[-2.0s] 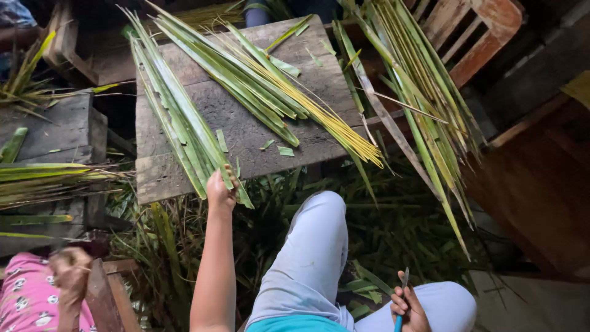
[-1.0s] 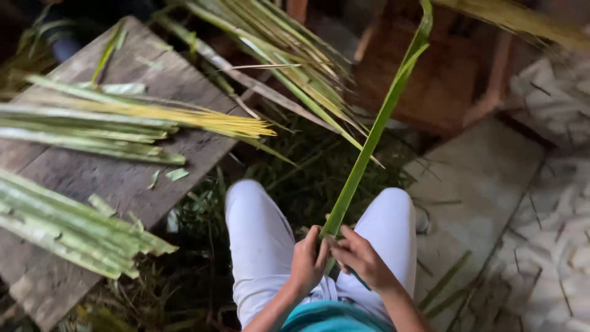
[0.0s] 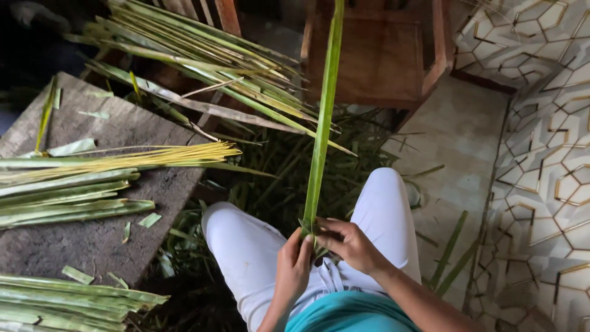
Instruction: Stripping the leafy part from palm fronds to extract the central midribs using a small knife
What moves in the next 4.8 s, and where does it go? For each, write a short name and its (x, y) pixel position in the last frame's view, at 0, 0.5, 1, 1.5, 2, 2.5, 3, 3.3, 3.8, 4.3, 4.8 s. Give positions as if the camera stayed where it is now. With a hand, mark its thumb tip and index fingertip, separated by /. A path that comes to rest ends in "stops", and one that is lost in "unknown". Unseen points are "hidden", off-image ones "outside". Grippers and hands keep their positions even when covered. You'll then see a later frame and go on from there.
small knife with blue handle: (323, 238) (332, 255) (344, 216) (331, 219) (321, 225) (325, 216) (315, 228) (316, 229) (314, 233) (323, 221) (316, 227)
palm leaflet with midrib: (326, 115) (309, 124) (331, 137) (316, 155) (320, 127) (316, 164) (315, 158) (310, 158) (309, 162) (309, 183) (302, 193)
left hand: (309, 238)/(318, 240) (298, 244)/(304, 247) (286, 283)/(288, 266) (289, 257)/(296, 241) (288, 251)/(284, 227) (262, 285)/(257, 249) (284, 247)/(286, 223) (279, 263)/(277, 239) (288, 246)/(290, 226) (271, 276)/(275, 255) (296, 234)/(295, 208)
right hand: (317, 240)/(306, 225) (314, 236)/(301, 211) (335, 186)/(325, 168) (321, 191)/(320, 184) (311, 194)/(307, 181) (316, 186)/(310, 165) (307, 201)/(301, 188) (302, 203)/(297, 195) (302, 212)/(294, 197) (312, 199)/(305, 181) (305, 205)/(297, 187)

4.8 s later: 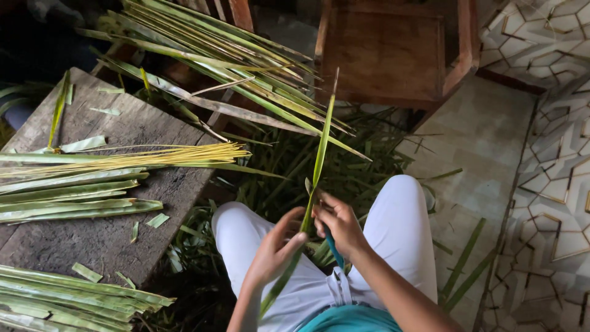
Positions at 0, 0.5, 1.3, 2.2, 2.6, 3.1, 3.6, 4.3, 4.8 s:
small knife with blue handle: (326, 231) (337, 221) (325, 247) (342, 250) (355, 229) (379, 205) (337, 249) (336, 253) (339, 257)
palm leaflet with midrib: (313, 196) (319, 195) (291, 192) (298, 211) (314, 221) (320, 215) (325, 204) (323, 202) (328, 208)
left hand: (306, 238)/(305, 211) (295, 254)/(298, 252) (285, 221)/(283, 212) (294, 220)/(293, 211) (301, 242)/(304, 228) (289, 247)/(291, 234) (304, 237)/(308, 210) (302, 249)/(304, 219) (306, 259)/(306, 229)
right hand: (316, 208)/(308, 189) (329, 198)/(322, 180) (314, 224)/(307, 197) (335, 221)/(330, 196) (350, 207)/(342, 185) (382, 182)/(374, 159) (327, 239)/(318, 210) (323, 241)/(313, 219) (326, 247)/(313, 221)

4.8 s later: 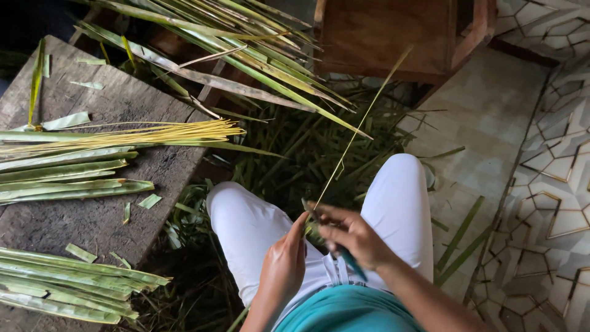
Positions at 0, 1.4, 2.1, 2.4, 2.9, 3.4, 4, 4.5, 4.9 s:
small knife with blue handle: (336, 243) (340, 245) (356, 232) (367, 226) (370, 209) (343, 242) (337, 249) (365, 215) (359, 220)
palm leaflet with midrib: (324, 192) (320, 199) (311, 223) (311, 221) (313, 225) (312, 215) (308, 217) (303, 224) (303, 228)
left hand: (302, 244)/(302, 214) (294, 247)/(294, 222) (293, 257)/(307, 251) (288, 259)/(302, 251) (290, 265)/(306, 267) (289, 255)/(291, 222) (281, 255)/(284, 225) (279, 260)/(280, 230) (286, 261)/(286, 232)
right hand: (322, 232)/(309, 206) (324, 232)/(308, 212) (342, 210)/(327, 190) (352, 207)/(337, 183) (359, 190)/(347, 169) (327, 225)/(311, 206) (321, 235)/(307, 214) (353, 189)/(341, 167) (349, 200)/(339, 179)

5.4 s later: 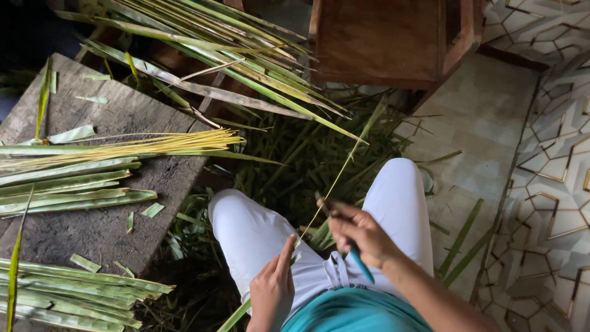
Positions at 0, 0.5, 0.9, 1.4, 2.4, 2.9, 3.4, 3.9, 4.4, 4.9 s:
small knife with blue handle: (348, 242) (367, 212) (361, 222) (356, 227) (341, 245) (383, 207) (353, 231) (364, 221) (349, 245) (367, 215)
palm leaflet with midrib: (304, 232) (305, 237) (313, 229) (317, 218) (306, 224) (291, 238) (312, 224) (309, 233) (305, 224) (306, 230)
left hand: (289, 265)/(290, 235) (290, 271)/(287, 239) (318, 247)/(312, 212) (311, 238)/(319, 214) (302, 238)/(314, 227) (284, 251)/(299, 246) (305, 234)/(311, 225) (302, 242)/(315, 242) (295, 232)/(306, 238) (294, 238)/(301, 247)
right hand: (335, 221)/(323, 200) (358, 194)/(348, 170) (351, 209)/(340, 181) (345, 213)/(334, 187) (329, 235)/(317, 207) (376, 184)/(362, 162) (341, 222)/(330, 194) (354, 203)/(341, 183) (336, 239)/(326, 203) (359, 204)/(347, 178)

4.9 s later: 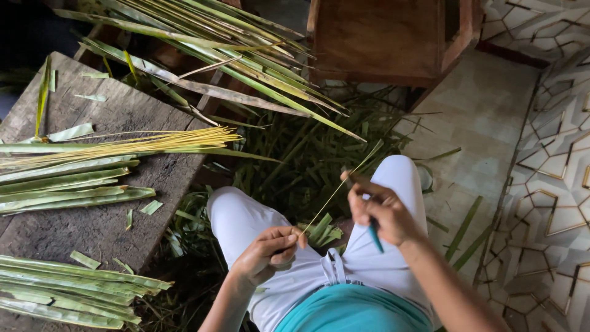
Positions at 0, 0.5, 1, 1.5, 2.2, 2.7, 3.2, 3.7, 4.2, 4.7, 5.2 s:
small knife with blue handle: (366, 214) (348, 238) (378, 212) (351, 238) (341, 240) (366, 217) (329, 232) (329, 222) (351, 186) (326, 234) (376, 181)
palm leaflet with midrib: (305, 229) (309, 211) (315, 224) (318, 216) (336, 178) (348, 148) (386, 152) (360, 146) (321, 156) (325, 160) (315, 204)
left hand: (294, 236)/(300, 245) (305, 222)/(314, 221) (300, 241)/(306, 238) (304, 234)/(310, 233) (301, 223)/(308, 231) (300, 231)/(304, 231) (309, 223)/(312, 234) (306, 218)/(312, 229) (280, 226)/(286, 234) (292, 219)/(296, 220) (294, 249)/(296, 247)
right hand: (358, 202)/(346, 176) (336, 231)/(323, 198) (374, 193)/(363, 170) (339, 229)/(326, 206) (326, 224)/(318, 200) (357, 186)/(358, 208) (314, 233)/(315, 233) (322, 225)/(313, 206) (343, 157)/(338, 143) (310, 221)/(299, 198) (373, 153)/(366, 133)

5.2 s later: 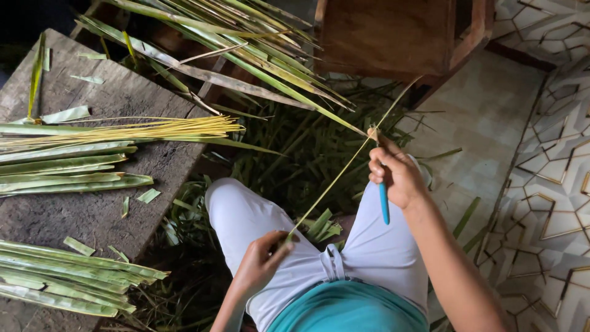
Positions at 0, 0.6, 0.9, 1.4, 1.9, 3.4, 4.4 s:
small knife with blue handle: (381, 180) (357, 218) (362, 222) (362, 220) (335, 255) (351, 252) (388, 202)
palm leaflet with midrib: (318, 201) (318, 205) (316, 199) (317, 209) (320, 202) (326, 204) (312, 214)
left hand: (295, 245)/(297, 244) (299, 238)/(302, 244) (292, 239)/(296, 239) (295, 237)/(297, 223) (289, 235)/(289, 209) (300, 240)/(305, 249) (277, 254)/(286, 268)
right hand: (379, 152)/(373, 131) (348, 192)/(336, 175) (350, 202)/(338, 177) (353, 197)/(338, 178) (321, 231)/(306, 210) (333, 231)/(314, 215) (381, 175)/(363, 157)

